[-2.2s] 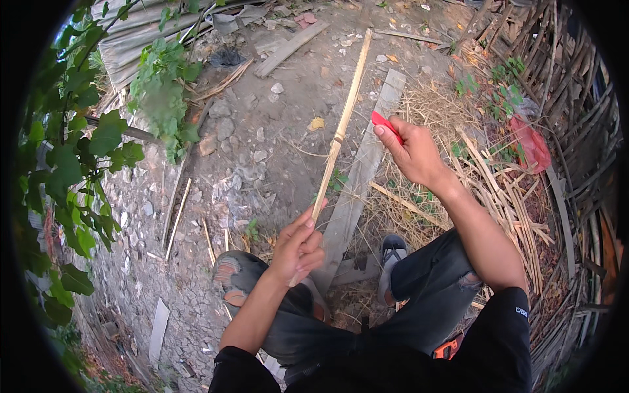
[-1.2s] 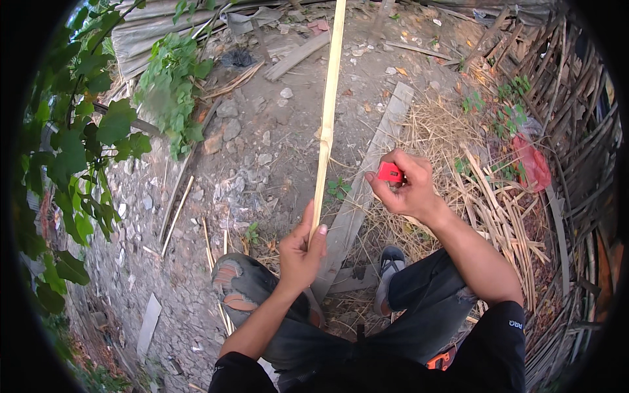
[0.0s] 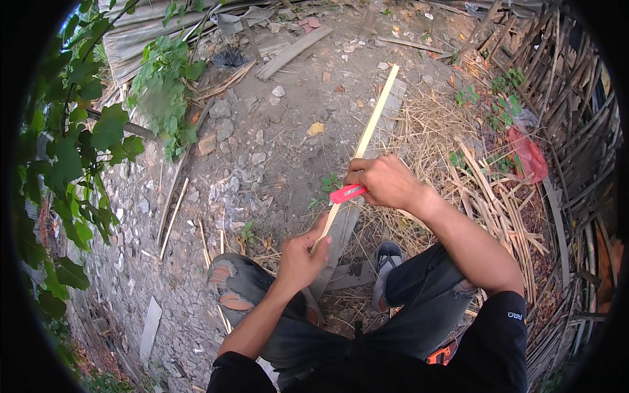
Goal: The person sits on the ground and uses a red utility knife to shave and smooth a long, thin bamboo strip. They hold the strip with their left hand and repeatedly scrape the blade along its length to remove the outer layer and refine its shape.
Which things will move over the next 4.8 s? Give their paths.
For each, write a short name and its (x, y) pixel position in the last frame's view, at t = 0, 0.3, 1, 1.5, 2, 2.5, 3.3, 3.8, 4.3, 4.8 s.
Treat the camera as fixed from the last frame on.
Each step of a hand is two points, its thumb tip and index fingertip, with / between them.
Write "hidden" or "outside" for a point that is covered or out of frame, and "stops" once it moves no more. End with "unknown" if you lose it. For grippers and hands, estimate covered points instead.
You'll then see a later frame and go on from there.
long thin bamboo strip: (353, 169) (355, 173) (365, 197) (335, 157) (339, 145) (341, 145) (332, 142) (347, 149) (339, 145) (347, 144)
red utility knife: (350, 193) (357, 198) (362, 227) (391, 134) (365, 174) (364, 174) (371, 165) (376, 166) (374, 166) (393, 150)
left hand: (329, 241)/(326, 217) (330, 242)/(328, 218) (330, 258)/(334, 237) (318, 232)/(319, 210) (312, 225)/(323, 206) (312, 224)/(324, 207) (315, 227)/(317, 203) (325, 231)/(320, 204) (320, 227)/(312, 202) (327, 233)/(323, 205)
right hand: (364, 191)/(358, 184) (370, 191)/(363, 188) (368, 213)/(361, 205) (380, 146)/(388, 146) (360, 181)/(368, 180) (361, 181)/(370, 180) (364, 173)/(369, 167) (372, 169)/(381, 166) (368, 170)/(373, 163) (371, 157)/(373, 158)

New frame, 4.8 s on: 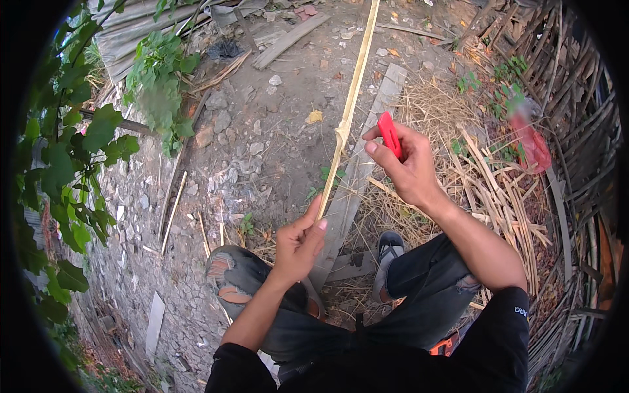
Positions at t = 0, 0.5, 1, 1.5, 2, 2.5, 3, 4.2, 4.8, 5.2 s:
long thin bamboo strip: (343, 133) (339, 132) (341, 132) (340, 132) (348, 136) (280, 119) (293, 125) (318, 137) stops
red utility knife: (391, 139) (370, 150) (370, 152) (372, 152) (364, 148) (372, 169) (425, 148) (339, 194) (332, 191) (334, 190)
left hand: (324, 226)/(320, 197) (323, 225)/(320, 195) (325, 226)/(321, 196) (325, 226)/(321, 196) (326, 226)/(327, 197) (275, 206)/(281, 183) (300, 215)/(314, 199) (320, 236)/(339, 232) (330, 232)/(337, 239) (333, 234)/(342, 231)
right hand: (367, 146)/(370, 148) (342, 158)/(342, 164) (346, 156)/(347, 162) (347, 152)/(347, 160) (349, 152)/(355, 167) (369, 187)/(383, 196) (418, 128)/(400, 122) (326, 224)/(328, 191) (327, 225)/(330, 185) (329, 222)/(332, 186)

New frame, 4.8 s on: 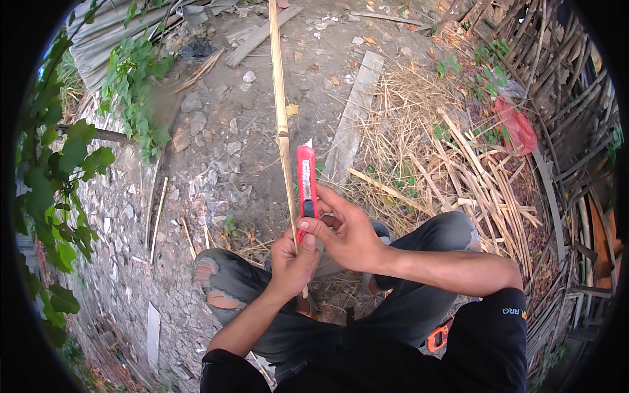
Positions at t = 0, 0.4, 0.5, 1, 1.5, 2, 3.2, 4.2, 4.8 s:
long thin bamboo strip: (282, 133) (284, 133) (285, 133) (289, 135) (248, 134) (220, 140) (229, 131) (231, 139) (196, 158)
red utility knife: (307, 189) (308, 188) (309, 188) (313, 190) (347, 175) (355, 181) (291, 220) (297, 222) (346, 267)
left hand: (308, 232)/(316, 238) (311, 233)/(320, 229) (316, 237)/(321, 232) (321, 236)/(323, 233) (289, 224)/(297, 209) (271, 230)/(277, 214) (286, 220)/(289, 214) (282, 217)/(284, 213) (249, 208)/(251, 201)
right hand: (303, 224)/(305, 183) (305, 221)/(306, 183) (307, 220)/(306, 185) (313, 207)/(304, 199) (356, 184)/(350, 200) (364, 193)/(355, 202) (306, 243)/(294, 222) (310, 243)/(296, 215) (344, 265)/(354, 273)

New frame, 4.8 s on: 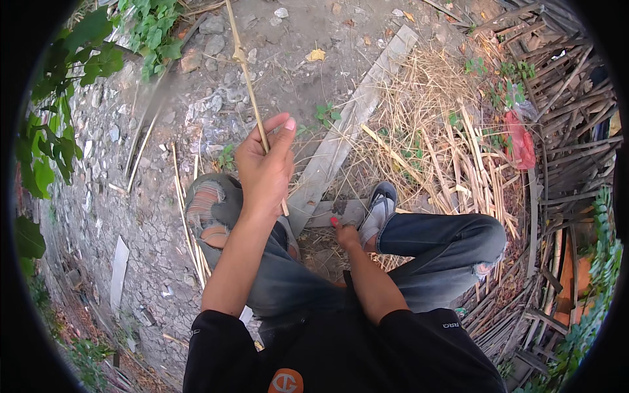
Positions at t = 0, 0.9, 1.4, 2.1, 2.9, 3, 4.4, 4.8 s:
long thin bamboo strip: (241, 55) (241, 45) (235, 54) (258, 51) (264, 49) (263, 50) (273, 51) (280, 51)
red utility knife: (335, 223) (336, 223) (386, 183) (390, 142) (349, 139) stops
left hand: (290, 124)/(288, 119) (282, 114)/(283, 109) (260, 115)/(272, 112) (268, 118)/(291, 115) (272, 120)/(295, 119) (272, 120)/(296, 119) (286, 121)/(303, 125) (291, 122)/(306, 125)
right hand: (335, 220)/(341, 231) (335, 225)/(342, 227) (380, 186)/(381, 190) (391, 148)/(384, 144) (357, 155)/(349, 132) (358, 154)/(348, 133) (357, 156)/(348, 131) (358, 163)/(349, 130)

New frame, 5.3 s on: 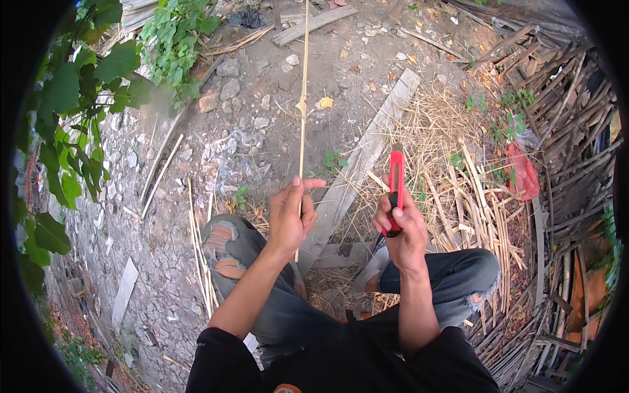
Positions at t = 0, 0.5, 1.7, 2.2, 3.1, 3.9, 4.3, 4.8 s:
long thin bamboo strip: (303, 106) (379, 123) (367, 133) (363, 229) (338, 201) (336, 206) (335, 205) (331, 203)
red utility knife: (396, 189) (427, 131) (398, 146) (376, 216) (364, 205) (359, 209) (355, 205) (350, 201)
left hand: (295, 178)/(324, 187) (343, 216)/(360, 219) (342, 198)/(334, 167) (350, 251)/(352, 216) (351, 206)/(348, 187) (356, 212)/(349, 210) (355, 208)/(342, 204) (350, 204)/(334, 207)
right hand: (400, 206)/(389, 177) (397, 163)/(407, 128) (391, 163)/(384, 150) (398, 201)/(385, 199) (361, 215)/(373, 213) (360, 221)/(375, 214) (360, 218)/(374, 212) (353, 212)/(371, 206)

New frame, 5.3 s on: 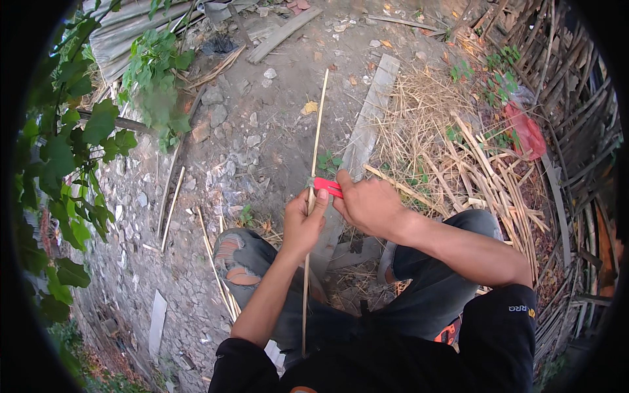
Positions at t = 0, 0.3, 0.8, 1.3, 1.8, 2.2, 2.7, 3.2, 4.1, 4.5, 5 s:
long thin bamboo strip: (312, 196) (302, 200) (316, 204) (319, 207) (316, 210) (306, 207) (304, 207) (307, 204) (317, 206) stops
red utility knife: (330, 188) (345, 192) (341, 200) (339, 202) (333, 203) (320, 196) (365, 156) (360, 214) (345, 204) (342, 209) (339, 204)
left hand: (324, 192)/(326, 205) (317, 200)/(320, 206) (332, 203)/(334, 205) (338, 203)/(333, 206) (332, 203)/(326, 207) (319, 197)/(318, 208) (307, 203)/(313, 222) (315, 197)/(329, 211) (326, 206)/(337, 192) (331, 207)/(334, 202) (329, 205)/(328, 213)
right hand: (341, 198)/(352, 188) (347, 203)/(354, 197) (347, 211)/(358, 209) (344, 210)/(361, 214) (344, 212)/(354, 213) (334, 207)/(340, 205) (348, 173)/(361, 180) (349, 225)/(374, 231) (340, 209)/(360, 221) (339, 215)/(362, 222) (338, 214)/(359, 209)

